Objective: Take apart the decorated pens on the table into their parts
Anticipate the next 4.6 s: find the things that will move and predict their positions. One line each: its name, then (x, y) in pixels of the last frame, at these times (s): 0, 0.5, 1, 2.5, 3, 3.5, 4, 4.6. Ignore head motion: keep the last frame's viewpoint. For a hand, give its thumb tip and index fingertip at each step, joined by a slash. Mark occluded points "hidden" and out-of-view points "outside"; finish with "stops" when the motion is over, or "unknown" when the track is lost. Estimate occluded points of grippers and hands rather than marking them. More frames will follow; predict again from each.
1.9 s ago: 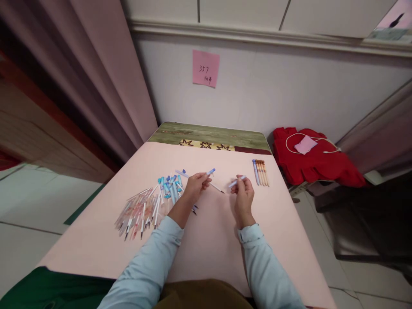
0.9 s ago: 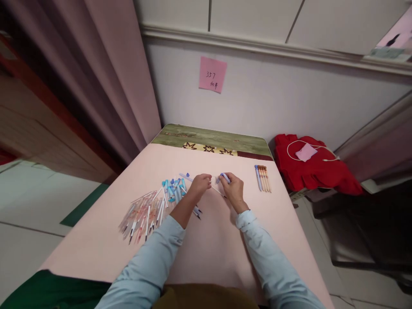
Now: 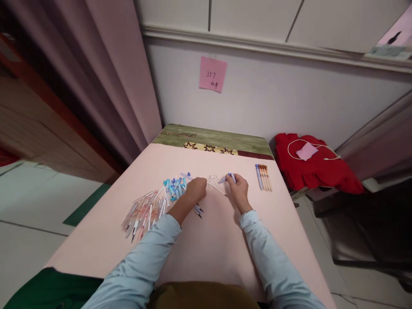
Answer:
light blue pen upper section: (222, 179) (222, 180) (219, 191) hidden hidden hidden hidden hidden
light blue pen barrel: (233, 178) (231, 178) (228, 183) (195, 186) hidden hidden hidden hidden
white pen refill: (217, 189) (219, 190) hidden (209, 192) (199, 205) (198, 207) hidden hidden
light blue pen with purple topper: (259, 177) (259, 177) (259, 177) (259, 177) (259, 177) (259, 177) (258, 171) (245, 172)
left hand: (204, 194)/(205, 190) (211, 184)/(213, 184) (223, 189)/(219, 191) (173, 179)/(173, 181) (200, 189)/(203, 185) (198, 190)/(199, 190) (199, 188)/(200, 188) (211, 183)/(212, 184)
right hand: (228, 176)/(227, 179) (226, 177)/(225, 178) (220, 182)/(221, 187) (218, 197)/(218, 200) (205, 200)/(205, 203) (209, 181)/(208, 182) (251, 175)/(253, 175) (248, 182)/(250, 183)

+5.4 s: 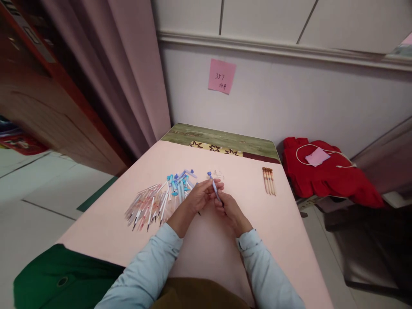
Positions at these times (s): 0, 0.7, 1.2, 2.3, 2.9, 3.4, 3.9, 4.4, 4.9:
light blue pen with purple topper: (214, 186) (215, 190) (220, 193) (216, 191) (223, 182) (224, 181) (214, 174) (212, 174) (220, 169)
left hand: (214, 179)/(218, 182) (211, 180)/(216, 177) (195, 176)/(192, 175) (219, 183)/(218, 187) (225, 176)/(224, 179) (220, 172)/(217, 176) (218, 177)/(215, 179) (214, 179)/(212, 179) (222, 174)/(220, 174)
right hand: (217, 189)/(213, 198) (218, 193)/(213, 201) (223, 193)/(216, 199) (221, 190)/(218, 199) (230, 183)/(227, 193) (226, 187)/(232, 188) (235, 180)/(236, 178) (234, 181)/(234, 178) (237, 183)/(236, 181)

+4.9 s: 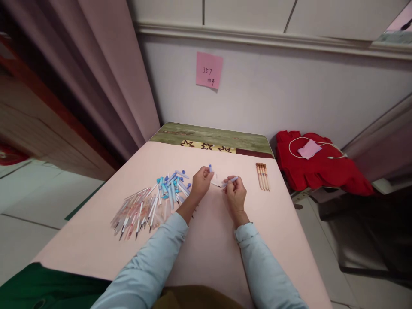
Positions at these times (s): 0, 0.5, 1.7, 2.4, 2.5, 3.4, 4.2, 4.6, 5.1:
light blue pen with purple topper: (210, 169) (211, 172) (199, 165) (170, 180) (169, 180) hidden hidden hidden hidden
light blue pen barrel: (230, 181) (232, 182) (226, 181) (193, 191) (190, 191) hidden hidden hidden hidden
white pen refill: (216, 185) (216, 184) (209, 186) (205, 190) (204, 190) (186, 192) (190, 193) hidden hidden
peach pen with brown topper: (259, 176) (259, 176) (259, 176) (259, 176) (259, 176) (259, 176) (251, 171) (205, 189) (208, 185)
left hand: (213, 174)/(212, 174) (212, 177)/(213, 173) (204, 170)/(199, 161) (174, 185)/(172, 177) (173, 185)/(171, 177) (162, 179)/(161, 178) (185, 180)/(186, 181) (204, 177)/(209, 178) (207, 183)/(212, 183)
right hand: (229, 182)/(228, 180) (227, 181)/(226, 175) (224, 183)/(224, 176) (191, 195)/(193, 195) (188, 193)/(190, 194) (198, 188)/(199, 190) (250, 179)/(253, 181) (203, 195)/(203, 201) (212, 191)/(206, 198)

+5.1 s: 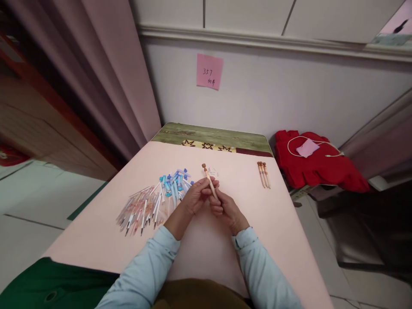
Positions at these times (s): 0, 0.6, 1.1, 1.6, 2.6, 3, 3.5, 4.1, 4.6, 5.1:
peach pen with brown topper: (210, 183) (208, 179) (212, 180) (212, 176) (206, 168) (203, 166) (199, 168) (213, 184) (207, 185) (209, 188)
peach pen barrel: hidden hidden hidden hidden (235, 177) (236, 177) (236, 179) (230, 181) (218, 186) (222, 185)
left hand: (210, 180)/(214, 180) (213, 179)/(212, 182) (214, 174)/(211, 177) (214, 170)/(211, 174) (206, 173)/(206, 173) (206, 173)/(206, 170) (202, 173)/(201, 171) (214, 187)/(216, 185) (205, 187)/(207, 186) (210, 187)/(210, 191)
right hand: (215, 187)/(209, 195) (213, 189)/(212, 200) (215, 186)/(217, 190) (217, 184)/(222, 185) (230, 178)/(232, 176) (233, 176)/(234, 177) (232, 178)/(235, 178) (224, 180)/(222, 179) (211, 187)/(209, 185) (215, 184)/(214, 187)

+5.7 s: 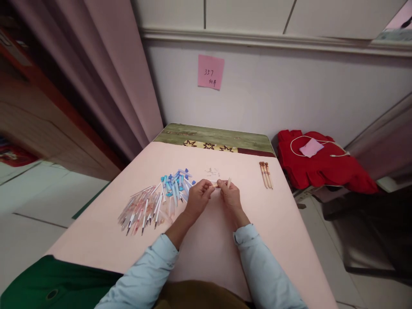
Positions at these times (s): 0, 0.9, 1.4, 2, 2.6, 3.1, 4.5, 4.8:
peach pen with brown topper: (214, 185) (213, 185) (214, 183) (203, 165) (201, 170) (208, 173) (201, 175) (204, 176)
left hand: (214, 188)/(212, 190) (209, 186)/(208, 194) (216, 185)/(215, 190) (209, 171)/(208, 168) (206, 176)/(205, 174) (212, 178)/(211, 168) (207, 175)/(204, 170) (207, 176)/(208, 171)
right hand: (219, 180)/(220, 185) (219, 180)/(216, 184) (221, 181)/(221, 180) (226, 179)/(224, 180) (228, 180)/(223, 185) (219, 183)/(219, 181) (221, 181)/(220, 185) (223, 180)/(222, 180)

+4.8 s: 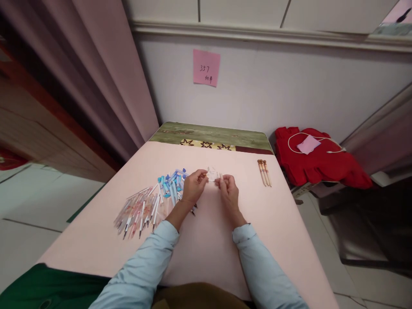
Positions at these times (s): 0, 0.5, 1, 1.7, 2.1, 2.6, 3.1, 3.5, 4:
peach pen with brown topper: (203, 176) (189, 177) (167, 179) (176, 184) (176, 184) (176, 184) (176, 184) (176, 184) hidden
peach pen barrel: (221, 178) (220, 179) (201, 186) hidden hidden hidden hidden hidden hidden
white pen refill: (212, 180) (208, 181) (212, 183) (205, 181) (210, 180) (197, 197) (200, 200) hidden hidden
peach pen with brown topper: (262, 173) (262, 173) (262, 173) (262, 173) (262, 173) (262, 173) (261, 170) (258, 167) (211, 179)
left hand: (206, 176)/(206, 171) (196, 174)/(191, 171) (172, 182)/(169, 176) (168, 186)/(170, 183) (193, 200)/(197, 191) (194, 196)/(199, 191) (200, 194)/(202, 194) (208, 191)/(212, 188) (210, 168)/(214, 170)
right hand: (222, 180)/(221, 179) (221, 178)/(223, 176) (201, 189)/(203, 186) (215, 184)/(214, 184) (220, 184)/(220, 187) (201, 200)/(202, 202) (264, 176)/(268, 179) (264, 176)/(266, 175) (213, 187)/(214, 193)

